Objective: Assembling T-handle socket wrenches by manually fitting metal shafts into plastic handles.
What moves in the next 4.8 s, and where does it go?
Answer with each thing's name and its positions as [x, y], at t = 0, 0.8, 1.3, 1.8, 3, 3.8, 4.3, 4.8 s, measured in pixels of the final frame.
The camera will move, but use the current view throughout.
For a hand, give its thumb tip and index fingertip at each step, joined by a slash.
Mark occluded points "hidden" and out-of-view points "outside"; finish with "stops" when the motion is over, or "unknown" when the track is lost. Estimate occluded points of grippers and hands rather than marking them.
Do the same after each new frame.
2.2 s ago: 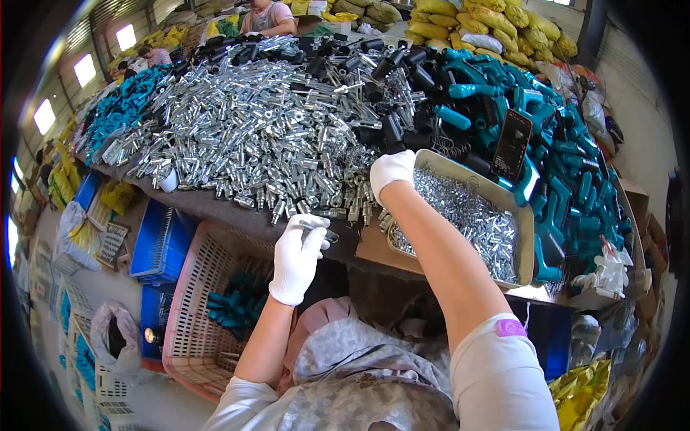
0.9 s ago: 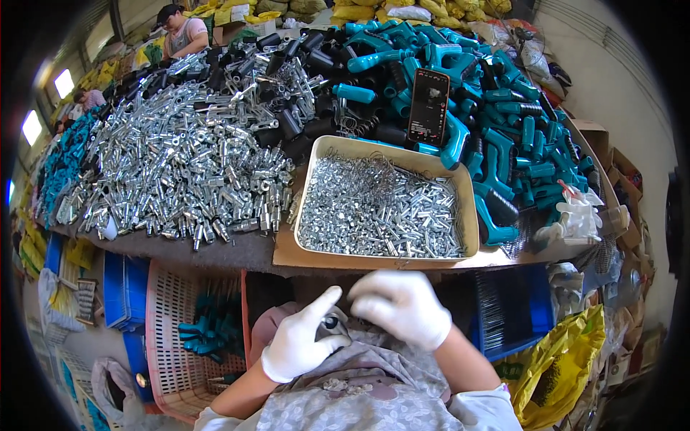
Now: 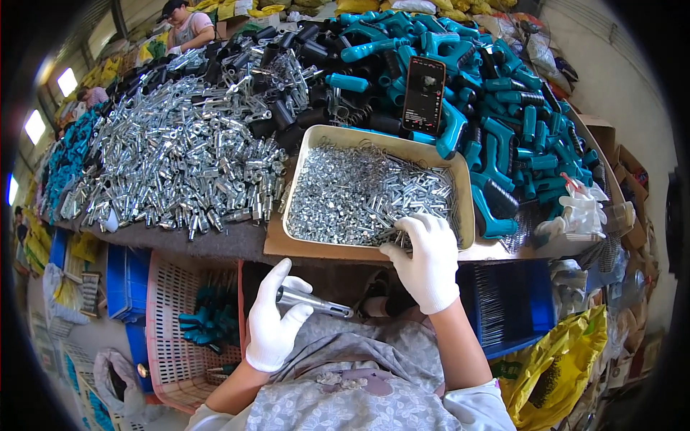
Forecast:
silver metal tube barrel: [315, 303] [310, 292] [347, 314] [355, 337] [357, 328] [329, 301] [311, 304] [325, 330]
short thin wire spring: [399, 239] [377, 297] [380, 325] hidden [384, 315] [354, 269] [338, 274] [364, 318]
thin steel rod: hidden hidden hidden hidden hidden [366, 320] [345, 322] [399, 312]
left hand: [312, 307]/[286, 262] [285, 292]/[267, 253] [340, 320]/[318, 276] [359, 354]/[365, 327] [356, 342]/[350, 324] [334, 323]/[322, 295] [318, 323]/[308, 298] [327, 341]/[323, 319]
right hand: [392, 242]/[405, 228] [404, 298]/[392, 285] [383, 317]/[377, 306] [370, 330]/[361, 316] [481, 321]/[479, 322] [368, 325]/[363, 312] [349, 328]/[348, 318] [412, 315]/[410, 307]

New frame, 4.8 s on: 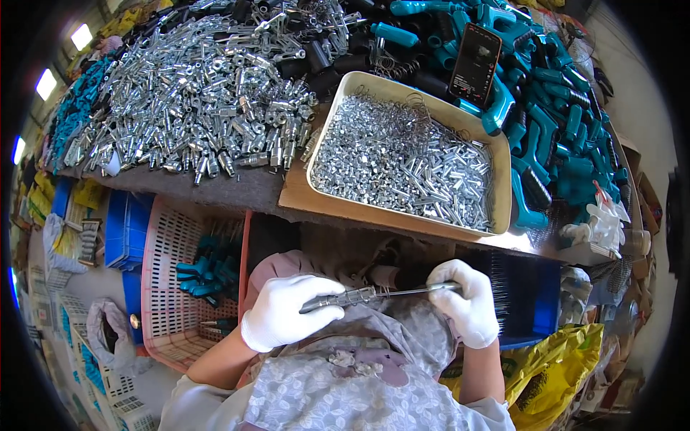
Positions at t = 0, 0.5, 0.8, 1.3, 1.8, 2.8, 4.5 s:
silver metal tube barrel: [339, 300] [345, 309] [347, 311] [349, 313] [360, 299] [346, 296] [336, 329]
short thin wire spring: [383, 292] [392, 303] [392, 303] [383, 306] [384, 300] [384, 288] hidden
thin steel rod: [420, 290] [412, 301] [412, 302] [397, 304] [397, 288] [396, 287] hidden
left hand: [339, 312]/[338, 287] [346, 323]/[348, 303] [349, 327]/[348, 302] [349, 328]/[350, 307] [355, 313]/[354, 291] [345, 313]/[341, 291] [364, 349]/[375, 308]
right hand: [434, 296]/[432, 287] [412, 311]/[411, 299] [409, 311]/[409, 300] [387, 316]/[393, 296] [402, 310]/[398, 288] [444, 275]/[442, 257] [382, 331]/[375, 301]

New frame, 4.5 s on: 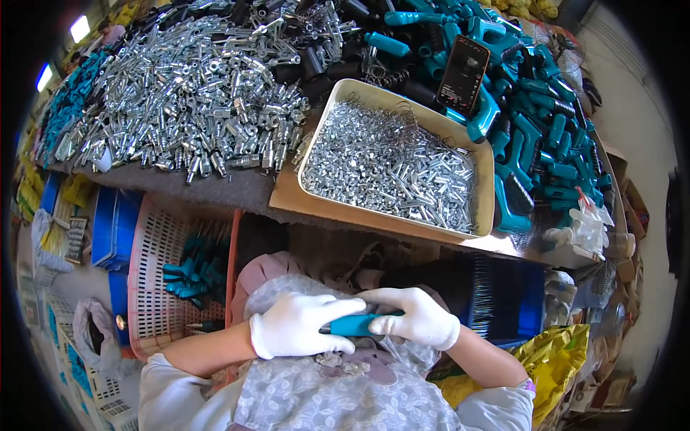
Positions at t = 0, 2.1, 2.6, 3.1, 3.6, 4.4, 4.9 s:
silver metal tube barrel: [325, 328] hidden hidden [298, 319] hidden hidden hidden
teal slotted plastic sleeve: [354, 324] [339, 319] [340, 301] [339, 317] [324, 262] [292, 240] [288, 244]
left hand: [351, 348]/[362, 307] [342, 331]/[345, 308] [332, 319]/[341, 287] [320, 339]/[329, 302] [295, 287]/[306, 271] [263, 261]/[279, 249] [261, 269]/[274, 252]
right hand: [369, 329]/[361, 301] [365, 327]/[367, 307] [355, 311]/[364, 288] [347, 337]/[354, 310] [356, 101]/[353, 96] [262, 52]/[264, 35] [294, 46]/[287, 43]

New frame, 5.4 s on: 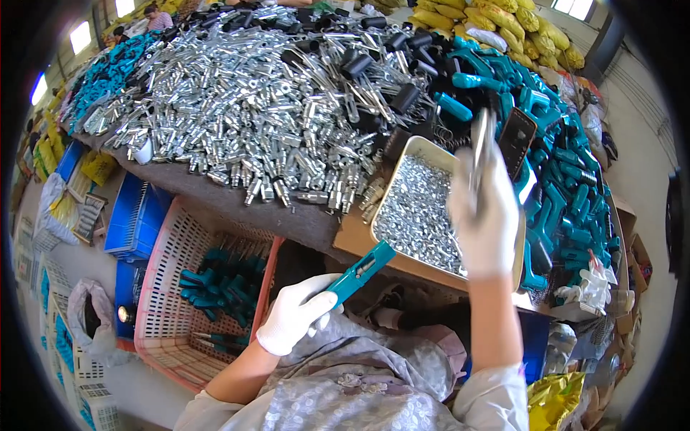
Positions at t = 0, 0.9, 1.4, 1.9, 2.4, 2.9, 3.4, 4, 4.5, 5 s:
silver metal tube barrel: hidden [372, 341] [356, 334] hidden hidden hidden hidden hidden hidden hidden
teal slotted plastic sleeve: [359, 274] [411, 317] [404, 323] [391, 356] [412, 322] [397, 321] [398, 323] [392, 339] [388, 328] [394, 316]
long flat metal strip: [481, 162] [416, 299] [505, 262] [507, 273] stops
left hand: [332, 295]/[341, 280] [388, 349]/[390, 311] [379, 352]/[384, 313] [381, 375]/[401, 345] [386, 339]/[406, 312] [385, 338]/[392, 309] [383, 339]/[393, 312] [384, 341]/[411, 304] [385, 343]/[395, 310] [380, 338]/[387, 307]
right hand: [466, 170]/[467, 144] [442, 339]/[441, 315] [509, 287]/[511, 271] [393, 373]/[402, 350] [435, 288]/[436, 280] [441, 234]/[445, 234] [459, 254]/[455, 247] [399, 346]/[404, 332] [413, 317]/[414, 302] [452, 233]/[454, 232]

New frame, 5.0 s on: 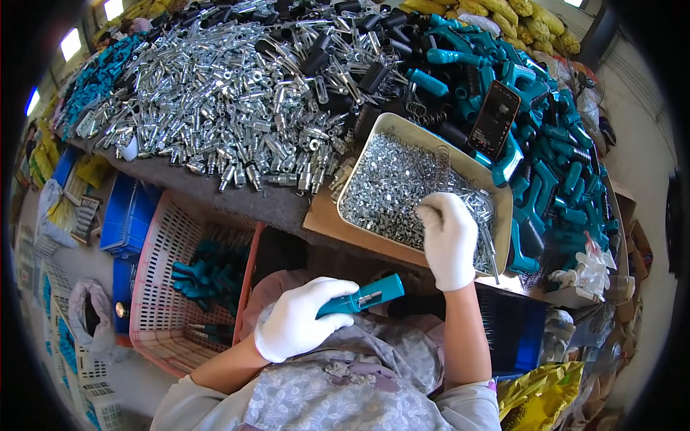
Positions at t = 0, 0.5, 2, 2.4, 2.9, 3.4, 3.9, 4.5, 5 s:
silver metal tube barrel: hidden hidden [290, 322] [324, 348] hidden hidden hidden hidden hidden
teal slotted plastic sleeve: [362, 297] [370, 279] [320, 266] [373, 305] [360, 318] [367, 335] [369, 335] [370, 341] [366, 334]
black grip sleeve: hidden hidden [400, 96] [419, 259] [381, 312] [391, 334] [394, 332] [395, 339] [395, 327]
left hand: [350, 321]/[354, 288] [356, 303]/[360, 277] [301, 278]/[328, 266] [356, 312]/[373, 304] [382, 337]/[383, 290] [389, 358]/[393, 320] [394, 357]/[398, 316] [391, 359]/[398, 319] [396, 354]/[395, 308]
right hand: [421, 209]/[424, 208] [373, 297]/[385, 293] [387, 116]/[395, 97] [423, 264]/[430, 231] [391, 327]/[400, 291] [543, 268]/[543, 267] [553, 244]/[550, 238] [415, 318]/[417, 310] [525, 231]/[529, 209]

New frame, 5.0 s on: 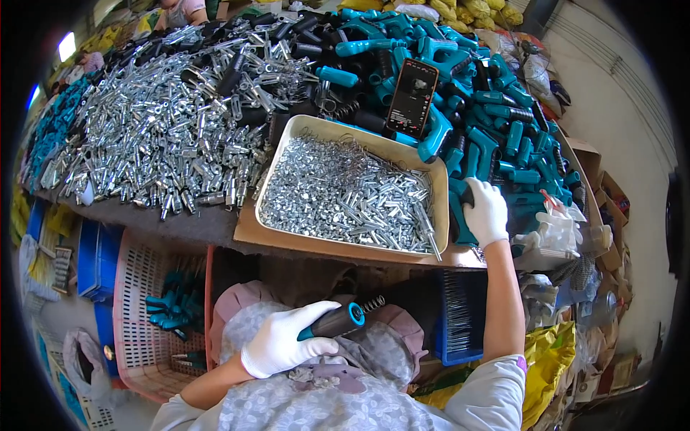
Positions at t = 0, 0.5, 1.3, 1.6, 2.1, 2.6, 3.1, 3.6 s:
teal slotted plastic sleeve: [307, 333] [286, 322] [257, 354] [276, 336] [273, 351] hidden hidden hidden
black grip sleeve: [335, 322] [313, 313] [298, 351] [301, 332] [301, 349] [278, 327] [270, 305] [275, 324]
long dark coil spring: [372, 305] [346, 298] hidden hidden hidden hidden hidden hidden
teal pistol-grip handle: [466, 194] [393, 311] [366, 315] [364, 335] [377, 336] [325, 322] [315, 288] [331, 328]
left hand: [341, 349]/[333, 304] [315, 340]/[310, 296] [285, 352]/[297, 356] [291, 350]/[297, 317] [286, 346]/[286, 328] [268, 326]/[268, 316] [276, 323]/[274, 305] [288, 335]/[289, 321]
right hand: [471, 203]/[470, 180] [396, 314]/[385, 287] [351, 351]/[324, 351] [341, 341]/[329, 316] [408, 281]/[377, 261] [336, 340]/[328, 318] [340, 338]/[328, 314] [376, 302]/[358, 288]

